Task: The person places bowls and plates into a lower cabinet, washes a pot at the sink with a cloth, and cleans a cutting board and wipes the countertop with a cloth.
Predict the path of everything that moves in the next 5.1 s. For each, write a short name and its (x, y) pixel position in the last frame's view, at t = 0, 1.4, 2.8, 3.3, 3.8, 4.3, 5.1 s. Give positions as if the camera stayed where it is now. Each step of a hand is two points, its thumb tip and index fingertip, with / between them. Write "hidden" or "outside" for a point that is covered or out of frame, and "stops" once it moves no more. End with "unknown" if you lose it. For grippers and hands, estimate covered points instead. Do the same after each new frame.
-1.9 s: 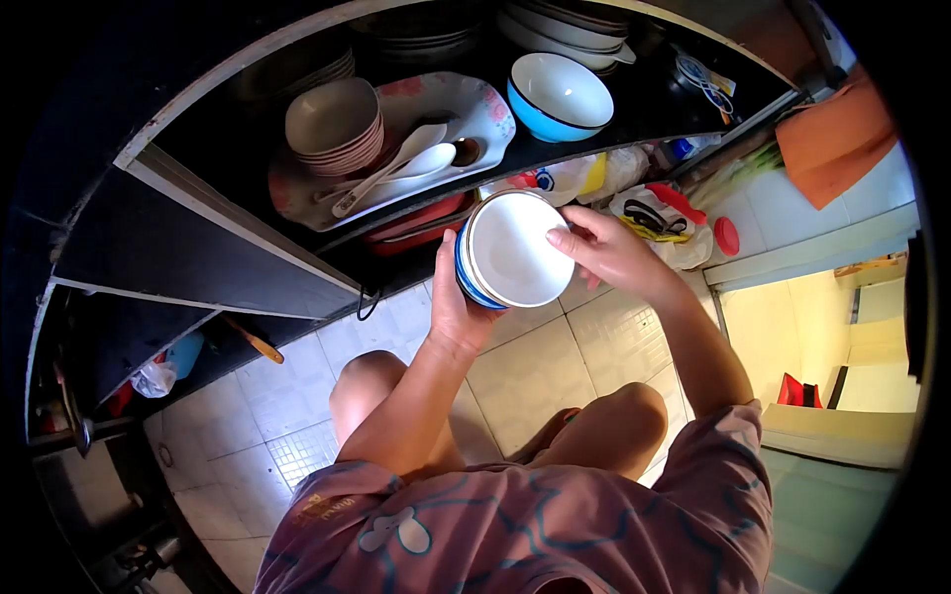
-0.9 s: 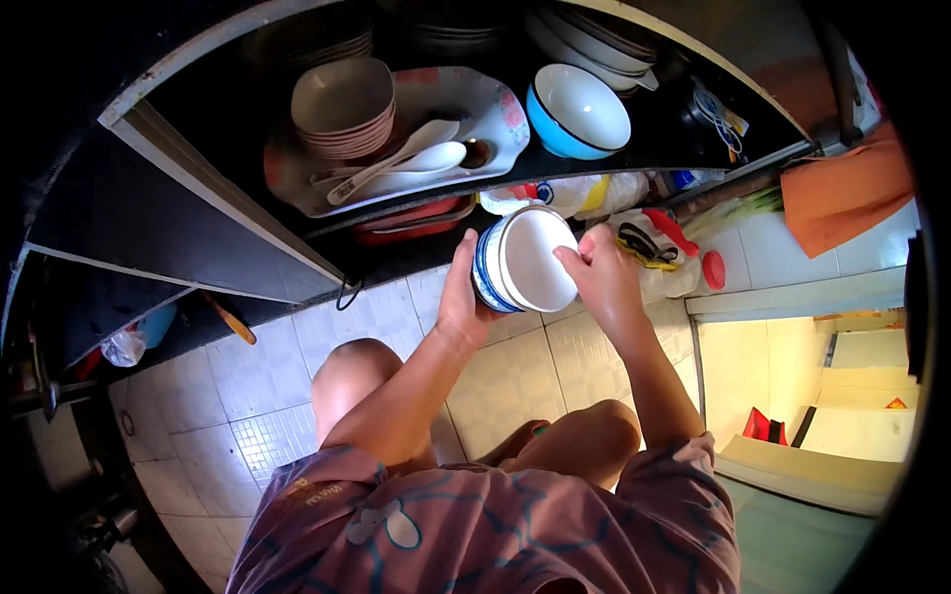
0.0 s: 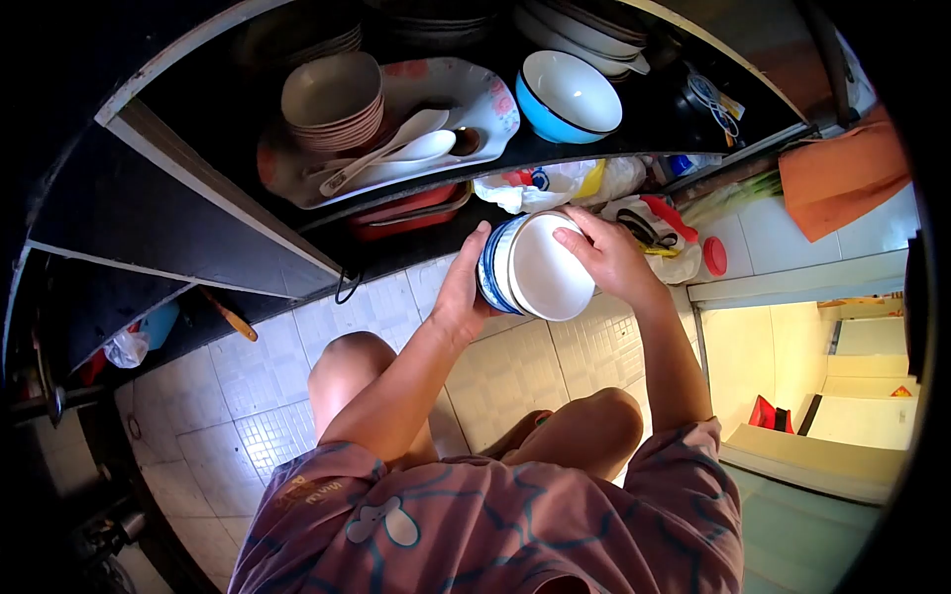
stack of white bowls: (548, 266) (440, 1) hidden hidden hidden hidden hidden
stack of blue patterned bowls: (493, 270) (521, 284) (494, 288) (509, 262) (513, 101) hidden hidden
left hand: (480, 225)/(516, 238) (462, 235)/(511, 251) (422, 240)/(480, 252) (441, 217)/(488, 220) (430, 207)/(469, 195) (425, 221)/(448, 213) (426, 228)/(445, 215)
right hand: (562, 233)/(562, 216) outside/(472, 8) outside (542, 254)/(529, 264) (558, 115)/(530, 132) outside outside

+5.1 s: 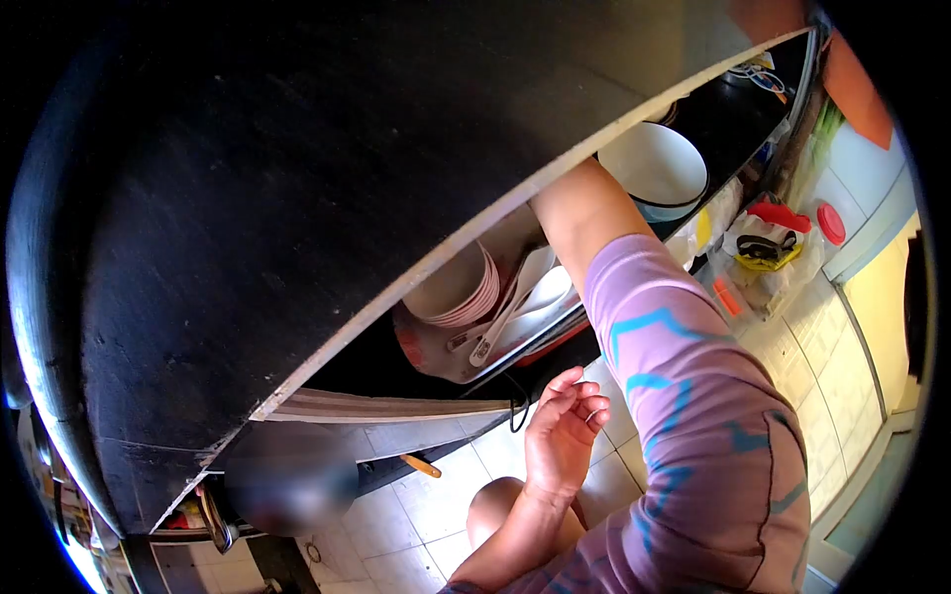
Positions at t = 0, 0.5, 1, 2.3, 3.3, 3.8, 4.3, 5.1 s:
left hand: (563, 391)/(574, 372) (583, 393)/(591, 372) (643, 328)/(661, 298) (685, 548)/(690, 524) unknown
right hand: (446, 47)/(441, 49) (453, 104)/(441, 92) (513, 141)/(500, 130) (715, 513)/(704, 501) unknown

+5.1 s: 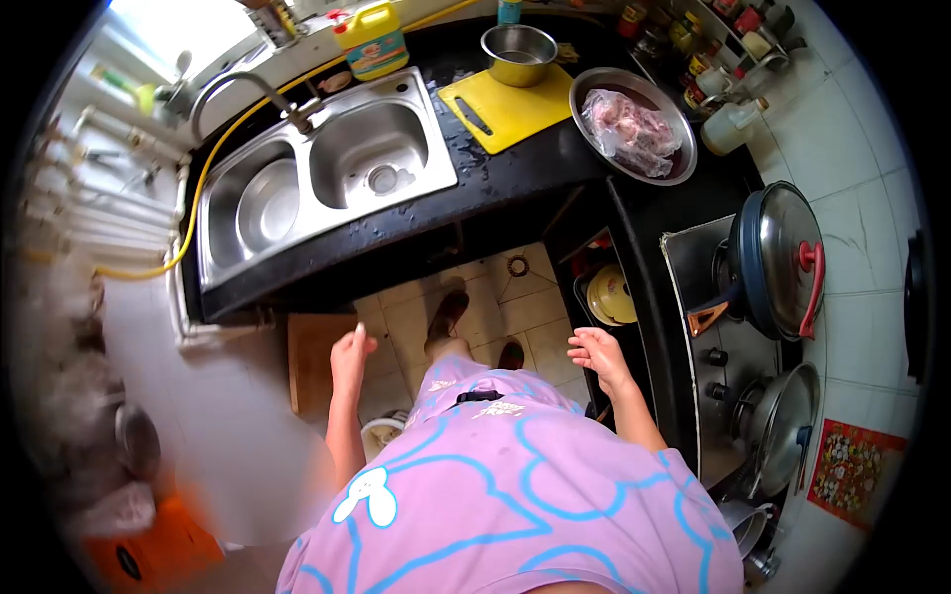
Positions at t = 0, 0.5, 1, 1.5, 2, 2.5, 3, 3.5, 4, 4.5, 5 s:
large aluminium pot with brown handles: (746, 527) (746, 527) (746, 527) (746, 527) (722, 562) (635, 573) (497, 285) (356, 134) (354, 152) (365, 148) (362, 148)
small stainless steel bowl: (519, 53) (519, 53) (505, 61) (513, 218) (546, 336) (422, 222) (280, 219) (202, 273) (211, 231) (232, 225) (223, 207)
left hand: (364, 325)/(374, 341) (502, 54)/(493, 71) (508, 91)/(498, 84) (566, 287)/(539, 270) (570, 387)/(540, 377) (409, 255)/(421, 250) (268, 259)/(273, 241) (214, 304)/(211, 294) (203, 251)/(186, 240) (231, 221)/(230, 199) (205, 230)/(205, 218)
right hand: (584, 334)/(576, 332) (567, 417)/(564, 417) (556, 504)/(558, 505) (705, 593)/(691, 590) outside outside (530, 395)/(525, 395) (399, 118)/(399, 127) (373, 108)/(375, 117) (363, 108)/(368, 116) (374, 110)/(379, 117)

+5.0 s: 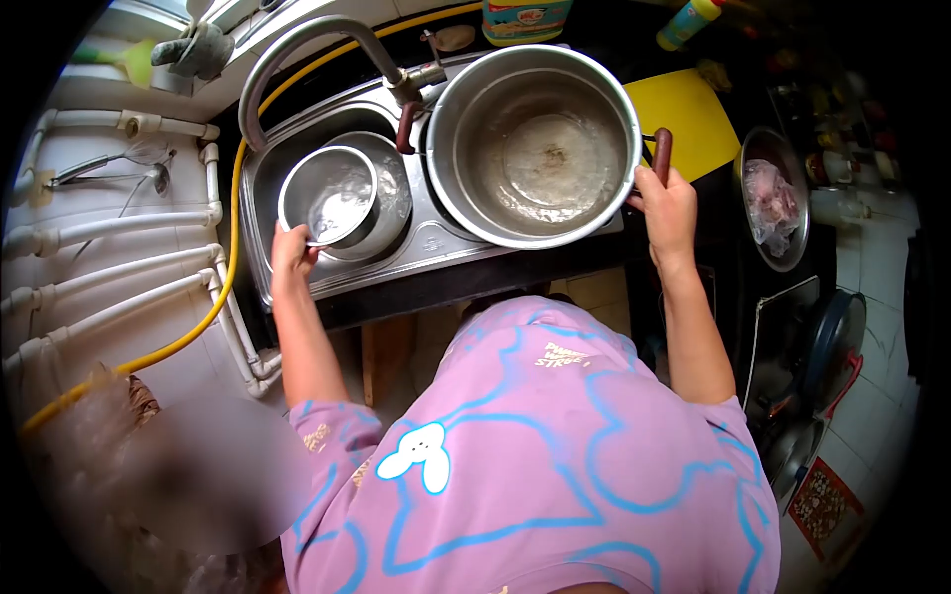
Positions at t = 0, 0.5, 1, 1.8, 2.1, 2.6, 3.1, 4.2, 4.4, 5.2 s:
large aluminium pot with brown handles: (533, 146) (520, 154) (514, 155) (546, 173) (563, 173) (501, 176) (370, 218) (401, 202) (407, 201) (416, 195)
small stainless steel bowl: (328, 196) (389, 178) (483, 114) (644, 61) (686, 111) stops
pink dishcloth: hidden hidden hidden hidden hidden hidden (601, 194) (459, 139) (402, 200) (469, 164)
left hand: (308, 232)/(301, 211) (358, 224)/(331, 157) (460, 153)/(523, 107) (648, 71)/(644, 66) (693, 120)/(683, 114) (398, 120)/(369, 110) (267, 308)/(265, 312) (305, 262)/(320, 272) (308, 264)/(318, 281) (320, 277)/(317, 283)
right hand: (641, 169)/(632, 169) (651, 177)/(641, 188) (646, 175)/(634, 174) (669, 209)/(661, 217) (678, 214)/(671, 225) (670, 198)/(657, 214) (501, 124)/(491, 143) (471, 106)/(458, 100) (409, 182)/(403, 172) (467, 206)/(455, 195)

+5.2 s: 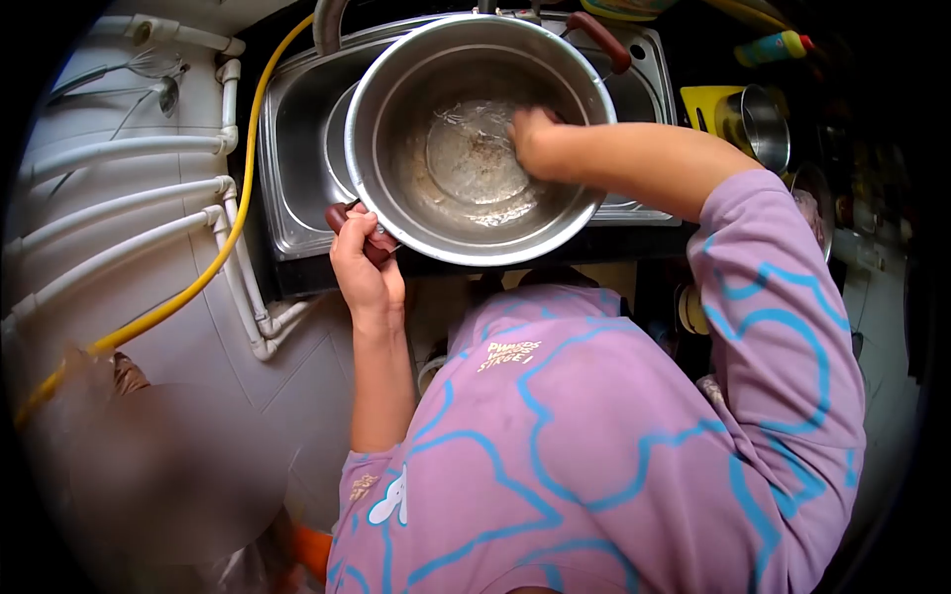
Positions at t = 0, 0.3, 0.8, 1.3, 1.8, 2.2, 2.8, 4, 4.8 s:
large aluminium pot with brown handles: (480, 140) (486, 141) (481, 136) (494, 128) (507, 134) (510, 146) (529, 174) (536, 171) (533, 161)
pink dishcloth: (541, 119) (378, 124) (487, 223) (357, 134) (476, 231) (495, 77) (576, 91) (481, 36) (554, 50)
left hand: (368, 217)/(363, 225) (380, 223)/(376, 237) (379, 231)/(378, 251) (408, 225)/(405, 242) (397, 206)/(406, 234) (414, 216)/(412, 241) (426, 238)/(426, 263) (452, 255)/(457, 276) (438, 236)/(438, 258)
right hand: (538, 163)/(523, 148) (392, 146)/(394, 143) (500, 215)/(503, 211) (358, 140)/(369, 136) (513, 262)/(495, 247) (529, 111)/(520, 99) (598, 129)/(589, 120) (454, 46)/(459, 47) (572, 78)/(549, 71)

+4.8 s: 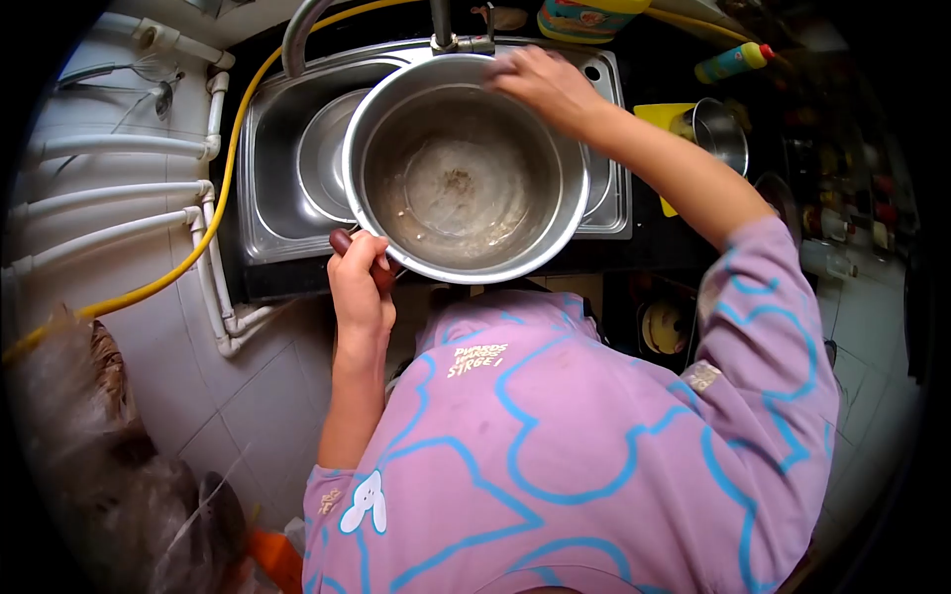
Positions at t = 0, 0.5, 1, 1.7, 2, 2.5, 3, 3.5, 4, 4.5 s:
large aluminium pot with brown handles: (467, 168) (442, 175) (277, 182) (219, 142) (218, 135) (218, 138) (244, 177) (226, 217) (228, 216) (250, 260)
pink dishcloth: (502, 68) (486, 195) (406, 159) (330, 160) (271, 130) (270, 155) (431, 137) (347, 173) (247, 233) (327, 263)
left hand: (377, 237)/(375, 256) (352, 255)/(348, 274) (235, 268)/(233, 290) (260, 214)/(239, 218) (260, 219)/(242, 214) (267, 225)/(260, 226) (248, 267)/(227, 269) (225, 330)/(218, 335) (243, 327)/(232, 327) (246, 365)/(238, 370)
right hand: (518, 94)/(496, 88) (500, 207)/(495, 203) (404, 152)/(403, 157) (318, 132)/(309, 135) (254, 103)/(245, 117) (251, 135)/(242, 145) (423, 111)/(416, 125) (370, 92)/(375, 116) (254, 238)/(248, 245) (344, 272)/(322, 259)

